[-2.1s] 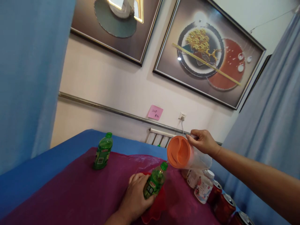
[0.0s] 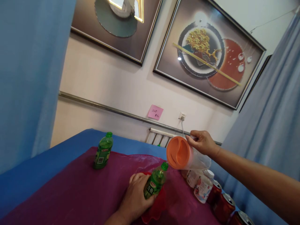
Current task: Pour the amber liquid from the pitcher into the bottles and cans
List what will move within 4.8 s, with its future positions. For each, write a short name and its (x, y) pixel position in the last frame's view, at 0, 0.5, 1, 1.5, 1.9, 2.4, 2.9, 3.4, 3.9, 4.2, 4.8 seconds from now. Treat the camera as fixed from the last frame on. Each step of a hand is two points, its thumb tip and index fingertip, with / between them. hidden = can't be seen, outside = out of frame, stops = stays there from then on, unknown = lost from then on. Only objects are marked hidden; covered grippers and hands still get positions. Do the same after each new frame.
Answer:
clear pitcher with orange lid: (188, 156) (188, 156) (188, 157) (188, 157) (189, 157) (189, 158) (188, 158) (188, 158) (187, 161) (185, 166) (179, 169)
left hand: (152, 194)/(154, 181) (153, 195)/(154, 180) (152, 195)/(154, 181) (152, 194)/(154, 181) (152, 194)/(154, 181) (153, 194)/(154, 181) (152, 194)/(154, 181) (152, 195)/(154, 180) (152, 194)/(154, 180) (153, 193)/(153, 179) (152, 184)/(147, 172)

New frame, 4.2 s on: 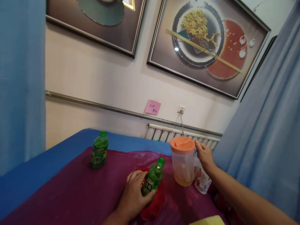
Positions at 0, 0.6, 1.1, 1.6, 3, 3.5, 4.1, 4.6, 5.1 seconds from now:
green plastic bottle: (152, 179) (148, 176) (156, 182) (190, 181) (215, 191) stops
green plastic bottle: (99, 151) (99, 151) (99, 151) (99, 151) (99, 151) (99, 154) (121, 145) (153, 178) (146, 176)
left hand: (151, 190)/(151, 176) (150, 181)/(144, 170) (152, 192)/(153, 174) (154, 190)/(155, 170) (142, 174)/(142, 171) (137, 177)/(138, 173) (134, 175)/(132, 169) (152, 190)/(150, 170) (150, 183)/(147, 170)
right hand: (195, 140)/(199, 151) (197, 158)/(194, 164) (159, 199)/(167, 167) (193, 184)/(197, 169) (191, 205)/(189, 209) (95, 155)/(111, 136) (116, 148)/(126, 133) (158, 183)/(166, 163) (190, 173)/(198, 163)

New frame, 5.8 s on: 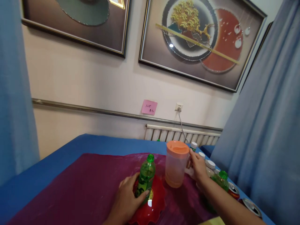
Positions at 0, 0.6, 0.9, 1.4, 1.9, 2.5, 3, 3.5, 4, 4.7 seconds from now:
clear pitcher with orange lid: (178, 158) (181, 150) (178, 149) (175, 150) stops
left hand: (145, 190)/(142, 175) (145, 192)/(143, 175) (145, 194)/(143, 176) (145, 195)/(144, 177) (145, 196)/(145, 178) stops

